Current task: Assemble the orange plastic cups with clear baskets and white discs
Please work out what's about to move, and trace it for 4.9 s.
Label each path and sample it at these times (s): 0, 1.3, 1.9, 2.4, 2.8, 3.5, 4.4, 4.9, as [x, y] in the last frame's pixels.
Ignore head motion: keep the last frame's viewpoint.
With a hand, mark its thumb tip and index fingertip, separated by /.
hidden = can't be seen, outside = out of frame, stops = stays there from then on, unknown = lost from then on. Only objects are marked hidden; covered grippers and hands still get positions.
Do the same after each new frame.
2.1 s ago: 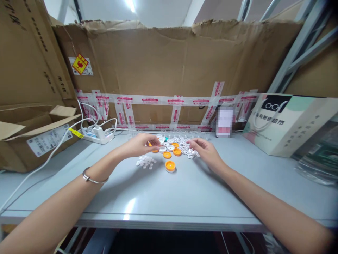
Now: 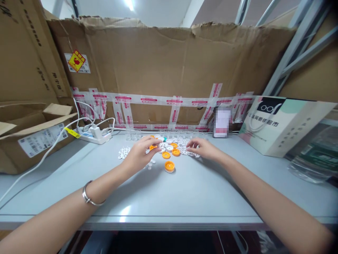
small white disc: [160, 146] [162, 150] [162, 150] [164, 150] [167, 153] [167, 155] [168, 155] [167, 152]
white perforated plastic piece: hidden hidden [188, 152] [175, 149] [170, 153] [170, 155] [170, 156] [169, 152]
left hand: [161, 148]/[164, 143] [162, 153]/[166, 149] [162, 154]/[165, 149] [166, 153]/[168, 148] [167, 157]/[171, 151] [166, 158]/[171, 152] [168, 159]/[172, 154] [170, 155]/[168, 156]
right hand: [186, 149]/[187, 148] [187, 144]/[190, 147] [188, 156]/[187, 153] [178, 150]/[175, 149] [170, 155]/[167, 153] [171, 155]/[169, 154] stops

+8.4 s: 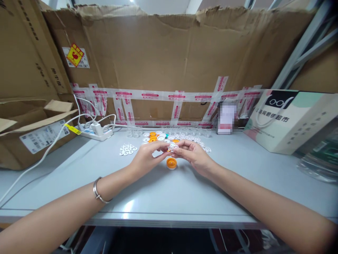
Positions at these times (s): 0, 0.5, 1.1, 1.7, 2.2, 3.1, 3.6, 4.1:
second white plastic piece: hidden hidden hidden [191, 143] [181, 144] [175, 145] [174, 147] [176, 148]
left hand: [169, 153]/[172, 147] [166, 151]/[168, 152] [166, 150]/[166, 151] [167, 151]/[166, 152] [167, 149]/[166, 151] [167, 147]/[166, 151] [171, 152]/[168, 153] [171, 154]/[171, 156]
right hand: [173, 150]/[175, 149] [176, 143]/[175, 145] [191, 145]/[193, 146] [191, 143]/[192, 145] [181, 142]/[184, 142] [177, 146]/[179, 145] [178, 147]/[174, 141] [175, 150]/[174, 143]

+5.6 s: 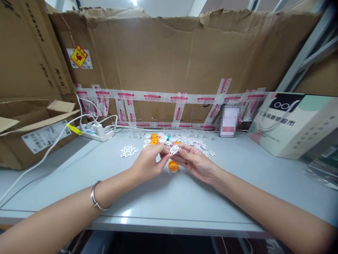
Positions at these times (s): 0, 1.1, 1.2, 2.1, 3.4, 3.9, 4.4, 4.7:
small white disc: [173, 150] [173, 151] [173, 151] [176, 157] [175, 153] [176, 154] [175, 153] [170, 150]
white perforated plastic piece: [174, 149] [174, 149] [174, 150] [178, 160] [177, 154] [178, 155] [176, 152] [171, 148]
second white plastic piece: [176, 149] [176, 149] [176, 150] [179, 163] [178, 155] [181, 156] [178, 153] [173, 149]
left hand: [170, 155]/[169, 157] [174, 155]/[171, 155] [173, 155]/[172, 154] [175, 161]/[179, 154] [172, 157]/[178, 152] [174, 158]/[179, 153] [176, 155]/[178, 151] [172, 152]/[170, 149]
right hand: [179, 149]/[172, 146] [176, 152]/[175, 147] [177, 152]/[175, 147] [178, 157]/[173, 158] [175, 160]/[168, 150] [180, 164]/[183, 160] [180, 161]/[183, 160] [184, 153]/[182, 148]

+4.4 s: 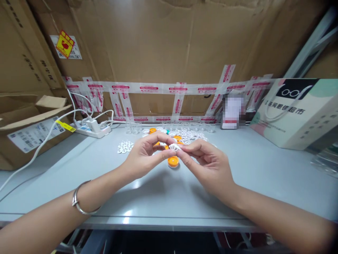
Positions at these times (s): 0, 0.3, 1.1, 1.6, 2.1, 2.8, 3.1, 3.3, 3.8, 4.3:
orange plastic cup: [173, 162] [173, 162] [173, 162] [173, 163] [172, 160] [171, 154] stops
small white disc: [173, 147] [168, 144] [173, 156] [173, 157] [173, 154] [172, 149] [171, 150] stops
white perforated plastic piece: [174, 147] [169, 143] [173, 154] [174, 155] [173, 152] [172, 147] [171, 148] [172, 149] stops
second white plastic piece: [176, 148] [171, 143] [174, 154] [175, 155] [174, 152] [173, 147] [172, 148] [173, 149] stops
left hand: [175, 150]/[176, 145] [170, 147]/[168, 144] [174, 157]/[177, 154] [174, 158]/[178, 155] [173, 156]/[176, 154] [172, 149]/[173, 146] [171, 150]/[173, 150] [172, 151]/[172, 152] [172, 153]/[172, 154] [171, 155]/[175, 146]
right hand: [179, 156]/[182, 155] [183, 147]/[181, 142] [174, 168]/[174, 161] [173, 167]/[172, 161] [171, 165]/[173, 160] [169, 157]/[168, 153] [169, 158]/[170, 156] [170, 160]/[171, 158] [170, 160]/[171, 159] [171, 161]/[171, 154]

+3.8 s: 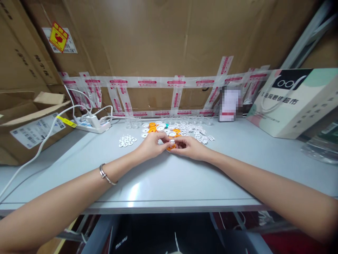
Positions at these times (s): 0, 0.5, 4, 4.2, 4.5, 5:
left hand: [172, 144]/[172, 145] [172, 146]/[175, 138] unknown

